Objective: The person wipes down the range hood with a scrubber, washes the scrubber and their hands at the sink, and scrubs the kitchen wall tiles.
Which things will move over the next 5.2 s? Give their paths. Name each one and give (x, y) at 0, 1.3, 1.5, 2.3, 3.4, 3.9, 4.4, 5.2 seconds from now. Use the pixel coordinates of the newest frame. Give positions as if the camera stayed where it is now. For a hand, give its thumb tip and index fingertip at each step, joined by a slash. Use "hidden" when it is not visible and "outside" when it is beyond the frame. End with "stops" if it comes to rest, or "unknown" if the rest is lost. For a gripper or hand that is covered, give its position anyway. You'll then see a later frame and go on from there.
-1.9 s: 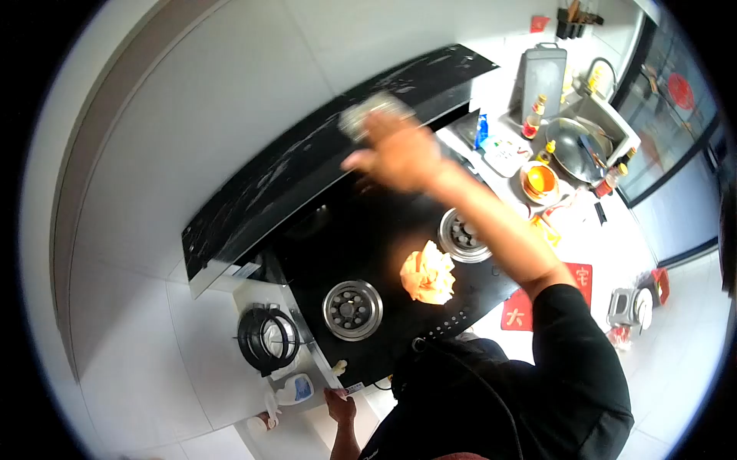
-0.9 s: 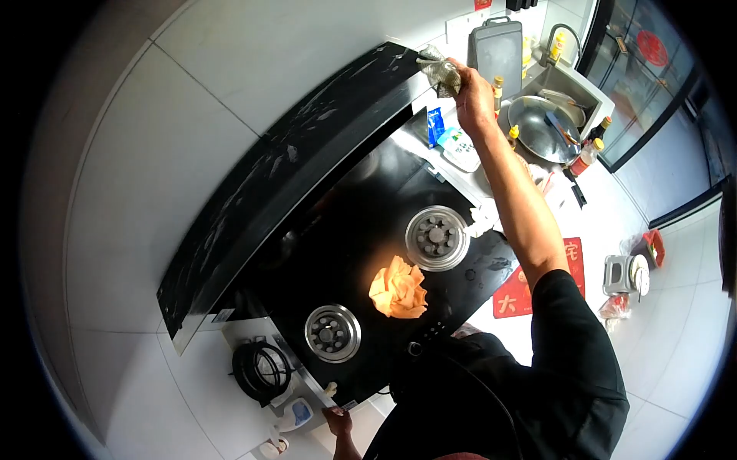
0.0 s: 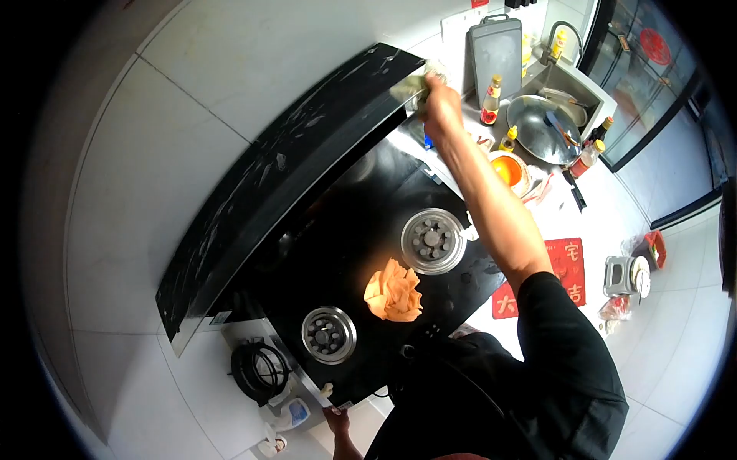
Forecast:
grey-green scrubbing cloth: (415, 89) (427, 91) (431, 85) (423, 84) (407, 91) (235, 265) (394, 102) (201, 317)
right hand: (429, 69)/(416, 77) (440, 81)/(428, 88) (433, 72)/(425, 77) (428, 65)/(424, 75) (408, 72)/(409, 75) (228, 254)/(228, 259) (398, 86)/(399, 96) (197, 301)/(201, 313)

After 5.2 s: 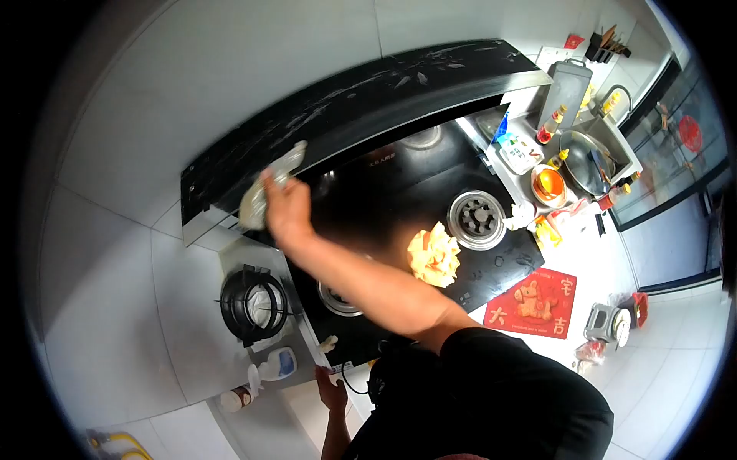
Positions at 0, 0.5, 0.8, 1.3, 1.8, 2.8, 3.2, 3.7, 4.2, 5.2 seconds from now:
grey-green scrubbing cloth: (265, 190) (436, 111) (412, 113) (218, 222) (264, 194) (225, 222) (174, 262) (228, 215) (271, 180) (429, 107)
right hand: (272, 168)/(266, 186) (448, 92)/(447, 102) (423, 97)/(416, 106) (215, 207)/(213, 210) (268, 169)/(265, 175) (224, 200)/(225, 205) (171, 245)/(175, 249) (236, 191)/(236, 198) (278, 165)/(276, 169) (441, 92)/(441, 95)

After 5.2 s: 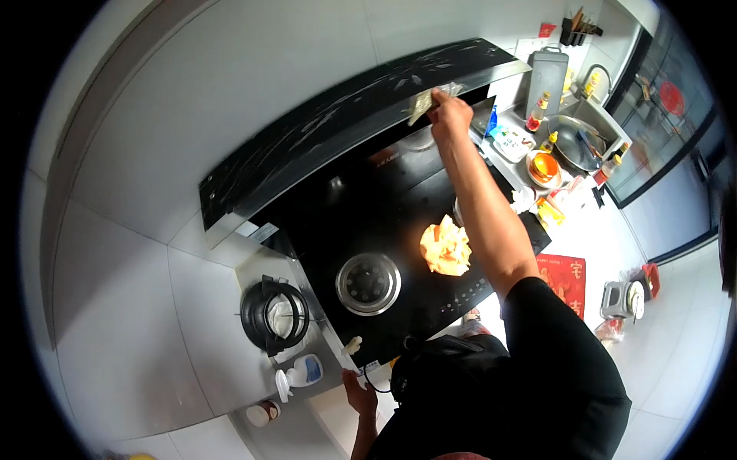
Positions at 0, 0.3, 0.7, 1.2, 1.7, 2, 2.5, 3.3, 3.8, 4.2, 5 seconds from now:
grey-green scrubbing cloth: (426, 102) (498, 84) (597, 173) (651, 239) (660, 212) (659, 195) (649, 152) (612, 124) (605, 114) hidden hidden
left hand: (366, 385)/(353, 372) (367, 384)/(354, 372) (372, 375)/(361, 372) (491, 338)/(485, 342) (541, 292)/(540, 296) (552, 277)/(548, 281) (613, 233)/(613, 242) (636, 141)/(635, 146) (605, 134)/(601, 138) (585, 155)/(583, 159) (583, 154)/(581, 154)
right hand: (434, 88)/(435, 91) (511, 73)/(512, 78) (613, 179)/(607, 164) (660, 243)/(656, 233) (668, 211)/(665, 206) (666, 193)/(663, 189) (653, 148)/(649, 145) (609, 112)/(607, 114) (601, 101)/(598, 104) (605, 125)/(604, 125) (602, 130)/(601, 128)

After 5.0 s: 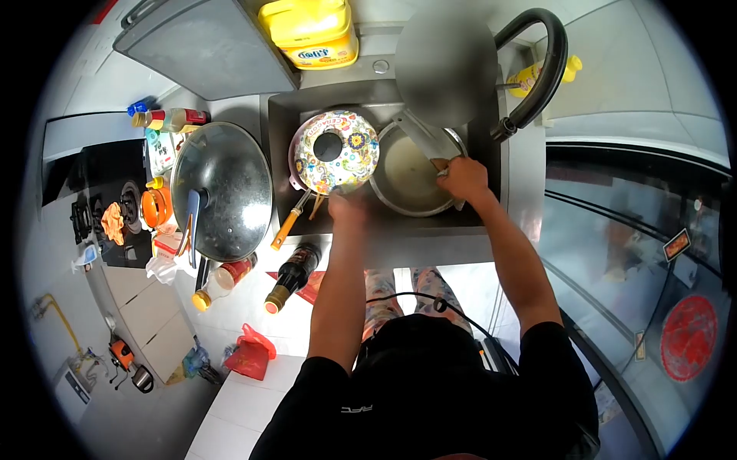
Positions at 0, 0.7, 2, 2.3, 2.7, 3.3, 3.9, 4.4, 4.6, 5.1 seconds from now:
grey-green scrubbing cloth: hidden hidden hidden hidden (478, 191) (493, 209) (500, 208) (514, 181) (519, 144) (507, 126)
stainless steel basin: (417, 168) (418, 169) (425, 161) (425, 162) (423, 157) (441, 161) (458, 164) (463, 166) (451, 170) (402, 174)
cleaver with a dark handle: (428, 140) (420, 117) (317, 116) (289, 141) stops
left hand: (336, 189)/(346, 183) (352, 188)/(355, 188) (405, 192)/(403, 195) (395, 186)/(397, 189) (395, 188)/(394, 182) (407, 179)/(385, 162) (422, 192)/(424, 153) (412, 200)/(420, 164) (398, 213)/(402, 176) (367, 222)/(355, 209)
right hand: (444, 180)/(454, 174) (442, 140)/(445, 133) (305, 142)/(320, 135) (326, 154)/(337, 151) (490, 165)/(485, 161) (509, 192)/(505, 182) (515, 193)/(508, 183) (530, 162)/(526, 152) (532, 130)/(533, 117) (508, 98)/(509, 82)

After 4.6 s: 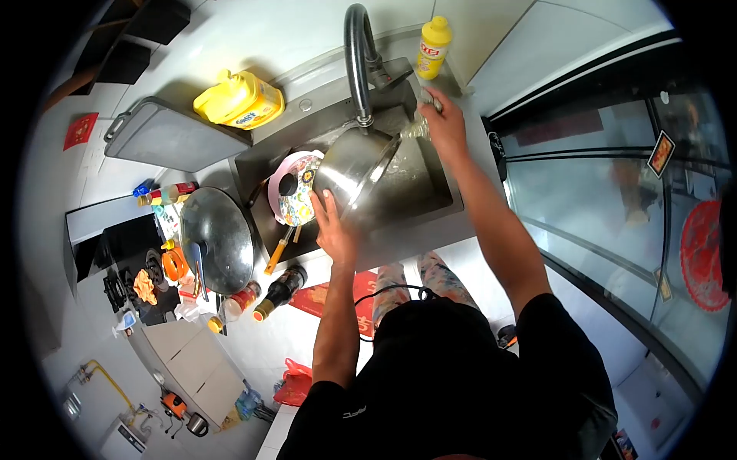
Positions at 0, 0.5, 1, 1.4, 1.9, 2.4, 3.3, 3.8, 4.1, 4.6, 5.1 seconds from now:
grey-green scrubbing cloth: (419, 123) (413, 111) (420, 101) (399, 117) (368, 152) (358, 156) (377, 155) (384, 152) (385, 149) (389, 166) (393, 155)
stainless steel basin: (356, 171) (325, 189) (447, 207) (461, 200) (457, 190) (457, 190) (484, 208) (523, 200) (490, 161) (481, 145) hidden
thin metal faucet lever: (401, 76) (399, 82) (401, 90) stops
left hand: (340, 220)/(325, 189) (321, 235)/(310, 227) (405, 240)/(402, 228) (427, 221)/(424, 208) (405, 212)/(397, 196) (364, 148)/(377, 148) (368, 135)/(382, 139) (378, 137)/(391, 134) (377, 135)/(391, 134) (385, 150)/(388, 147) (382, 142)/(390, 142)
right hand: (422, 105)/(425, 92) (400, 87)/(398, 72) (409, 85)/(405, 75) (395, 99)/(401, 89) (380, 133)/(378, 128) (352, 186)/(360, 171) (532, 242)/(523, 247) (532, 231)/(525, 237) (505, 185)/(502, 193) (488, 165)/(486, 170) (463, 83)/(468, 64)

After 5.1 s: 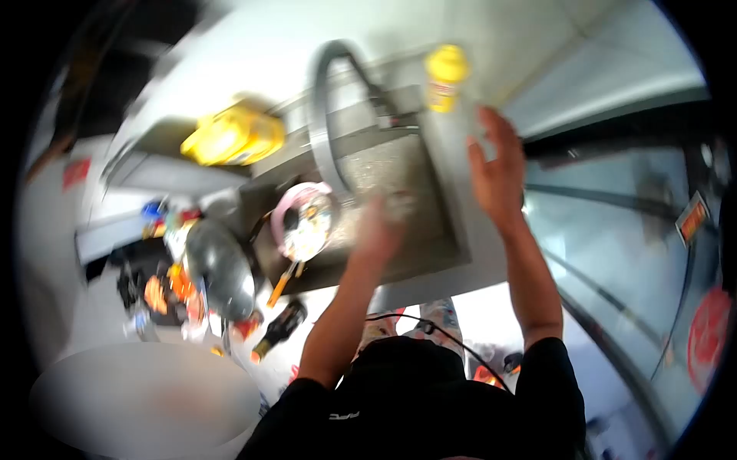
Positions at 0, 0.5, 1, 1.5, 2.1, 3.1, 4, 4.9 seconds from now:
grey-green scrubbing cloth: (395, 207) (389, 225) (342, 196) (225, 141) (254, 151) (271, 179) (394, 215) (396, 225)
left hand: (383, 192)/(393, 190) (369, 209)/(391, 202) (281, 187)/(279, 168) (201, 144)/(200, 113) (202, 152)/(202, 116) (197, 163)/(185, 140) (372, 190)/(391, 184) (384, 208)/(393, 206)
right hand: (475, 139)/(483, 114) (386, 208)/(389, 193) (348, 178)/(338, 181) (236, 117)/(228, 116) (265, 128)/(247, 134) (277, 157)/(266, 164) (381, 199)/(380, 187) (394, 215)/(399, 220)

